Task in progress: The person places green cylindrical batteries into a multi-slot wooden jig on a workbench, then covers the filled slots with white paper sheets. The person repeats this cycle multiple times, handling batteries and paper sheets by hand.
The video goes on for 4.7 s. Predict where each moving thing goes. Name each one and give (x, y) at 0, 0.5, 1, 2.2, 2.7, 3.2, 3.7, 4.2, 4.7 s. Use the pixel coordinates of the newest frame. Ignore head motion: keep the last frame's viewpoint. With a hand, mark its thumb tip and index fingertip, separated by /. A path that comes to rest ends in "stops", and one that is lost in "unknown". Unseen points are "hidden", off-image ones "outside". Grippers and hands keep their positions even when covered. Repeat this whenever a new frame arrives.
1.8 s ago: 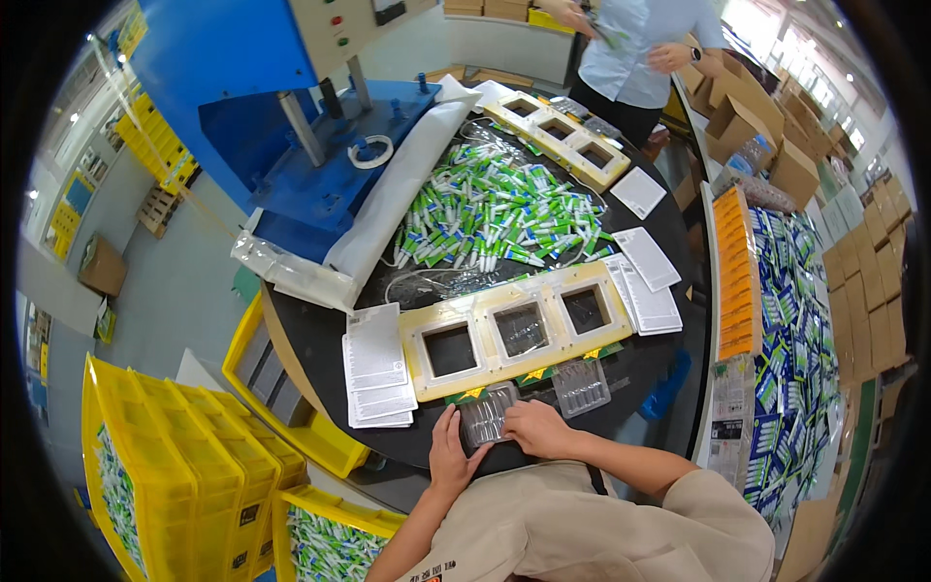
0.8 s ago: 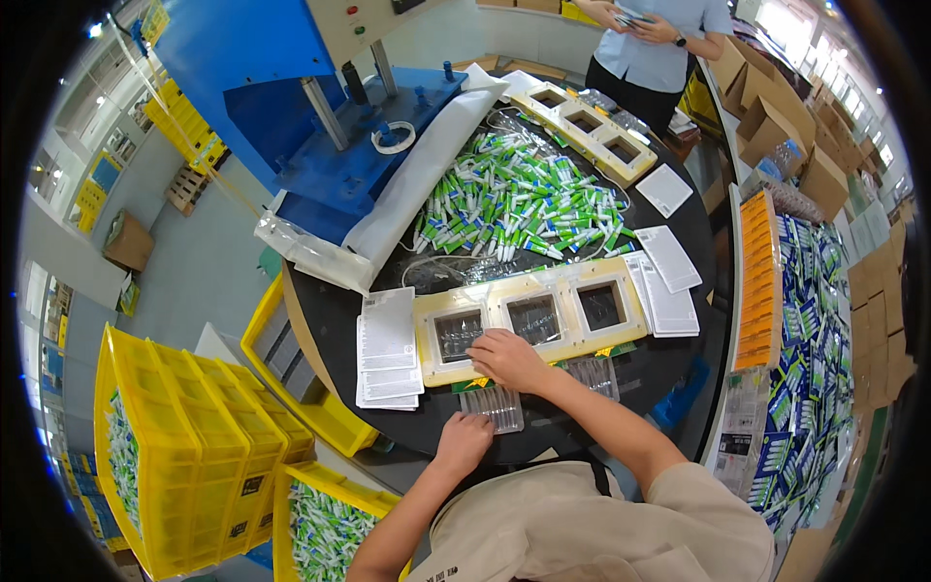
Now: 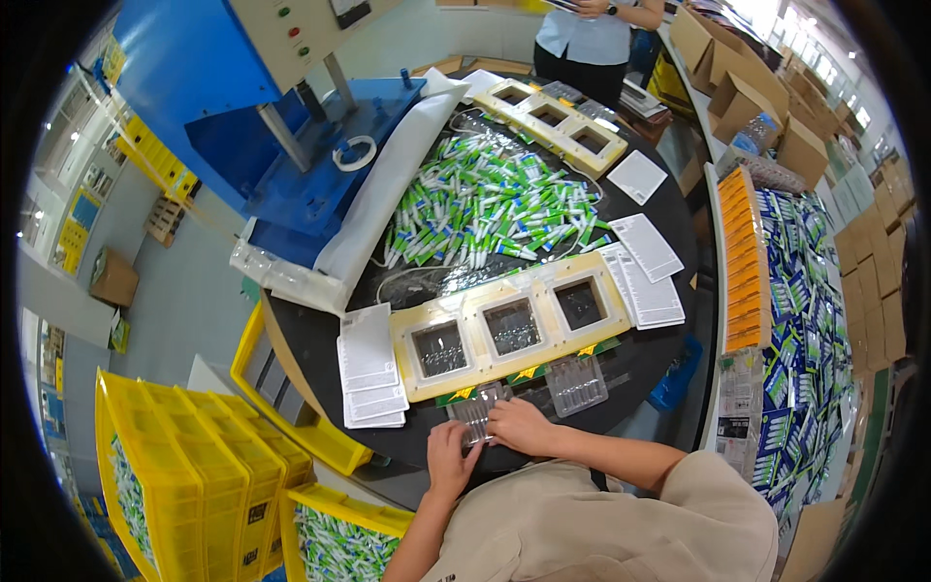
clear plastic blister tray: (477, 415) (589, 301) (576, 303) stops
green and white tube: hidden hidden hidden hidden hidden (427, 236) (407, 344) (437, 337) (433, 335)
green and white tube: hidden hidden hidden hidden hidden hidden (447, 231) (460, 339) (448, 338)
left hand: (479, 443)/(469, 428) (475, 444)/(440, 410) (402, 342)/(394, 333) (429, 373)/(424, 361) (432, 367)/(423, 350) (432, 261)/(428, 253) (407, 350)/(411, 343) (447, 371)/(450, 348) (445, 378)/(445, 353)
right hand: (491, 445)/(494, 434) (609, 328)/(610, 322) (582, 302)/(579, 291) (461, 373)/(448, 358) (456, 322)/(448, 311) (459, 255)/(453, 247) (456, 252)/(449, 244) (481, 361)/(471, 348) (468, 361)/(457, 354)

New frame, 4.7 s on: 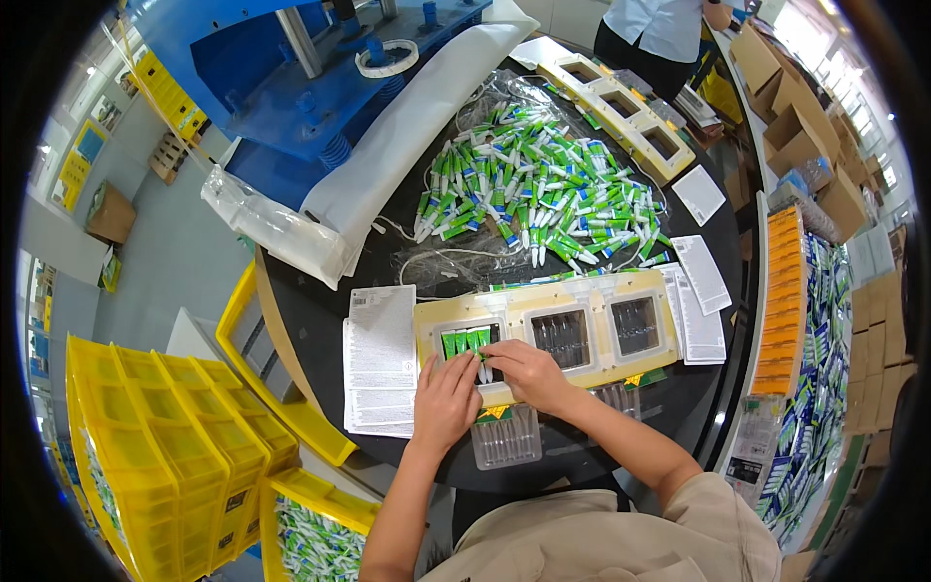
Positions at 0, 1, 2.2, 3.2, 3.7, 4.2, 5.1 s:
green and white tube: hidden (531, 294) (492, 338) (489, 348) stops
green and white tube: hidden hidden hidden hidden hidden (471, 215) (541, 331)
green and white tube: hidden hidden hidden hidden hidden (501, 220) (554, 344)
left hand: (471, 386)/(476, 359) (491, 396)/(485, 359) (483, 390)/(480, 359) (482, 391)/(482, 360) (488, 397)/(483, 359) (478, 219)/(467, 211) (547, 365)/(557, 350)
right hand: (501, 371)/(490, 362) (522, 306)/(520, 289) (508, 375)/(503, 371) (505, 361)/(487, 343) (506, 360)/(497, 347) (500, 228)/(511, 222) (582, 264)/(583, 250)

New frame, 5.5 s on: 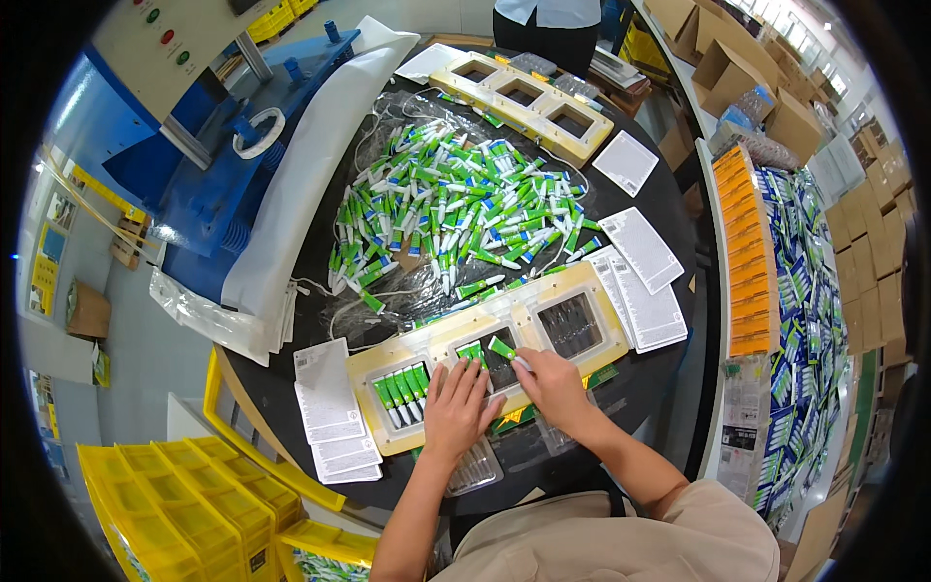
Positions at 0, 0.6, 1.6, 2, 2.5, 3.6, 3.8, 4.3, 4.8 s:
green and white tube: (508, 352) (489, 353) stops
green and white tube: (368, 298) (377, 305) (493, 338) (499, 349) stops
green and white tube: hidden hidden (504, 342) (519, 358) (503, 342) (506, 347) (503, 340) (501, 340) (509, 355)
green and white tube: hidden hidden hidden hidden (526, 238) (558, 321) stops
left hand: (498, 398)/(484, 372) (364, 307)/(373, 286) (512, 367)/(506, 347) (527, 366)/(519, 350) (536, 376)/(512, 356) (521, 402)/(505, 366) stops
right hand: (515, 367)/(518, 350) (493, 280)/(486, 274) (518, 282)/(516, 280) (510, 280)/(505, 276) (516, 257)/(510, 241) (530, 359)/(525, 344) (508, 362)/(502, 344) (502, 348)/(510, 331) (508, 342)/(517, 328)

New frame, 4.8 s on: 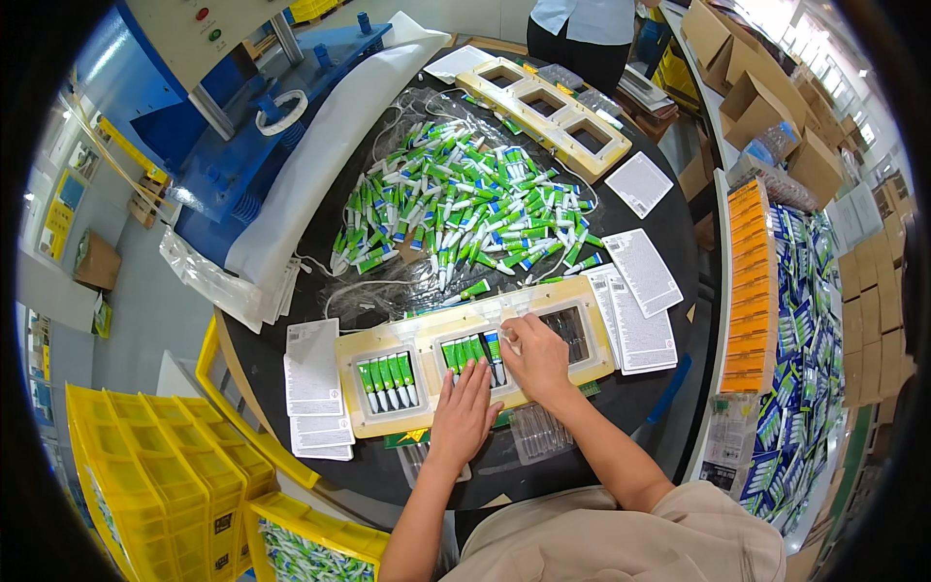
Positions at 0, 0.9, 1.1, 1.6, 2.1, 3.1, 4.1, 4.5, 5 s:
green and white tube: (496, 358) (490, 339) (501, 338) (492, 350) (489, 343) (496, 354) stops
green and white tube: hidden hidden hidden hidden hidden (454, 267) (541, 329) (561, 332) (544, 334)
green and white tube: hidden hidden hidden hidden hidden (433, 266) (497, 359) (503, 364) (542, 362)
right hand: (496, 345)/(506, 332) (488, 364)/(488, 344) (495, 364)/(497, 349) (493, 360)/(491, 340) (498, 368)/(492, 342) (475, 287)/(473, 282) (552, 362)/(544, 349) (560, 342)/(565, 330) (568, 308)/(569, 303)

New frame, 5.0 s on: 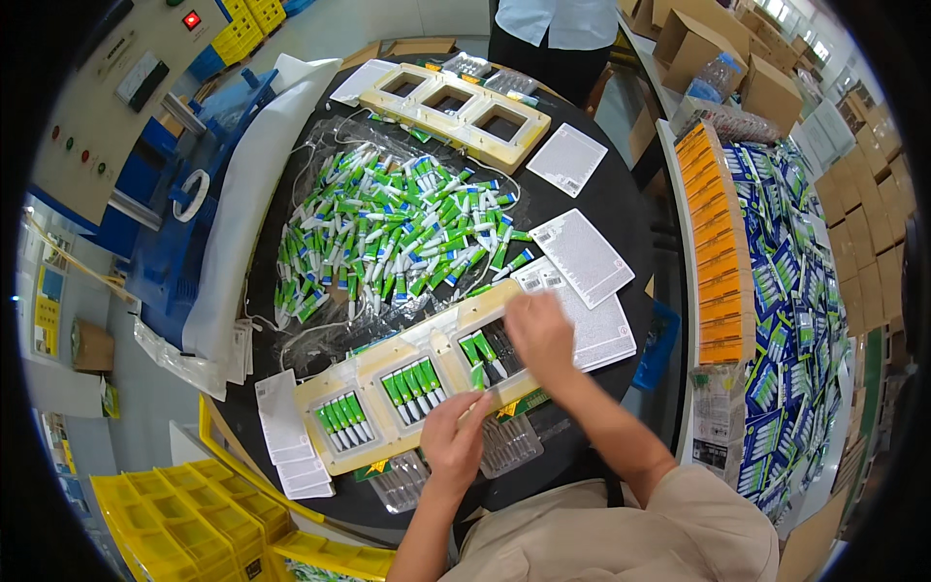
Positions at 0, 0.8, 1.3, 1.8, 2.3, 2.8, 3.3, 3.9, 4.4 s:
green and white tube: (477, 381) (490, 337) (492, 338) (492, 338) (492, 338) (492, 338) (492, 338) (492, 338) hidden
green and white tube: (514, 265) (513, 340) (502, 338) (502, 338) (502, 338) (502, 338) (502, 338) (502, 338) hidden
green and white tube: hidden hidden (500, 252) (502, 247) (506, 249) (515, 336) (515, 342) (515, 342) hidden
white printed backing card: (582, 258) (582, 258) (582, 258) (582, 258) (582, 258) (582, 258) (578, 255) (534, 290) (504, 348)
white printed backing card: (281, 412) (281, 412) (281, 412) (281, 412) (281, 412) (281, 412) (281, 412) (290, 427) (280, 440)
left hand: (479, 413)/(488, 392) (513, 383)/(502, 358) (513, 384)/(500, 352) (522, 383)/(512, 348) (520, 380)/(512, 348) (522, 378)/(511, 347) (461, 400)/(450, 368) (333, 471)/(313, 447) (306, 467)/(298, 450)
right hand: (504, 315)/(505, 310) (529, 351)/(525, 339) (520, 303)/(516, 288) (526, 253)/(514, 244) (527, 246)/(519, 241) (529, 353)/(523, 338) (602, 288)/(585, 257) (590, 326)/(569, 303) (546, 390)/(523, 366)

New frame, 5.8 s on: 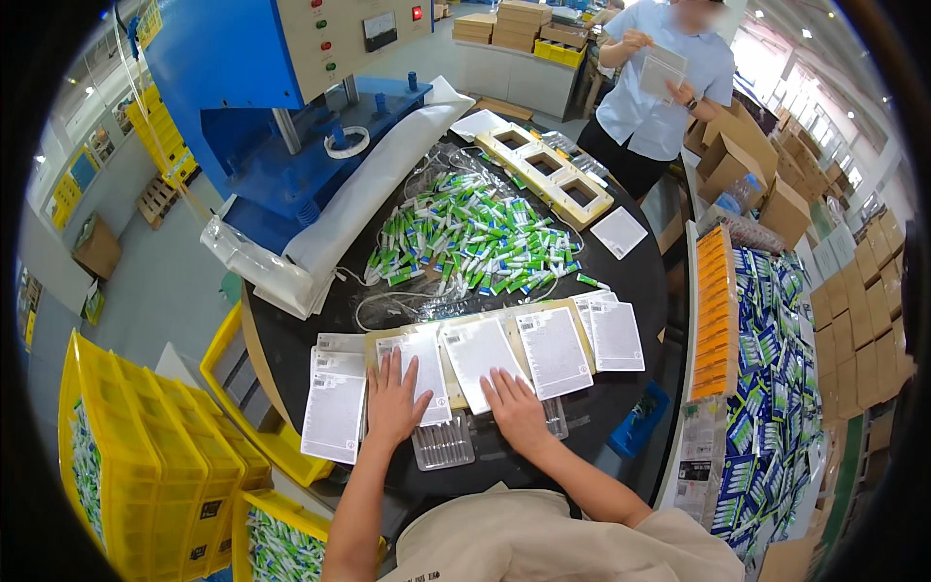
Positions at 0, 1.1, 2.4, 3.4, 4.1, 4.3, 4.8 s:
left hand: (429, 395)/(413, 359) (437, 408)/(416, 374) (485, 422)/(481, 384) (494, 427)/(494, 388) (496, 442)/(495, 407) (444, 485)/(444, 475) (326, 502)/(349, 497)
right hand: (498, 401)/(487, 375) (488, 407)/(488, 379) (525, 324)/(534, 294) (517, 357)/(533, 328) (655, 346)/(664, 342) (649, 349)/(645, 352) (617, 407)/(612, 414)

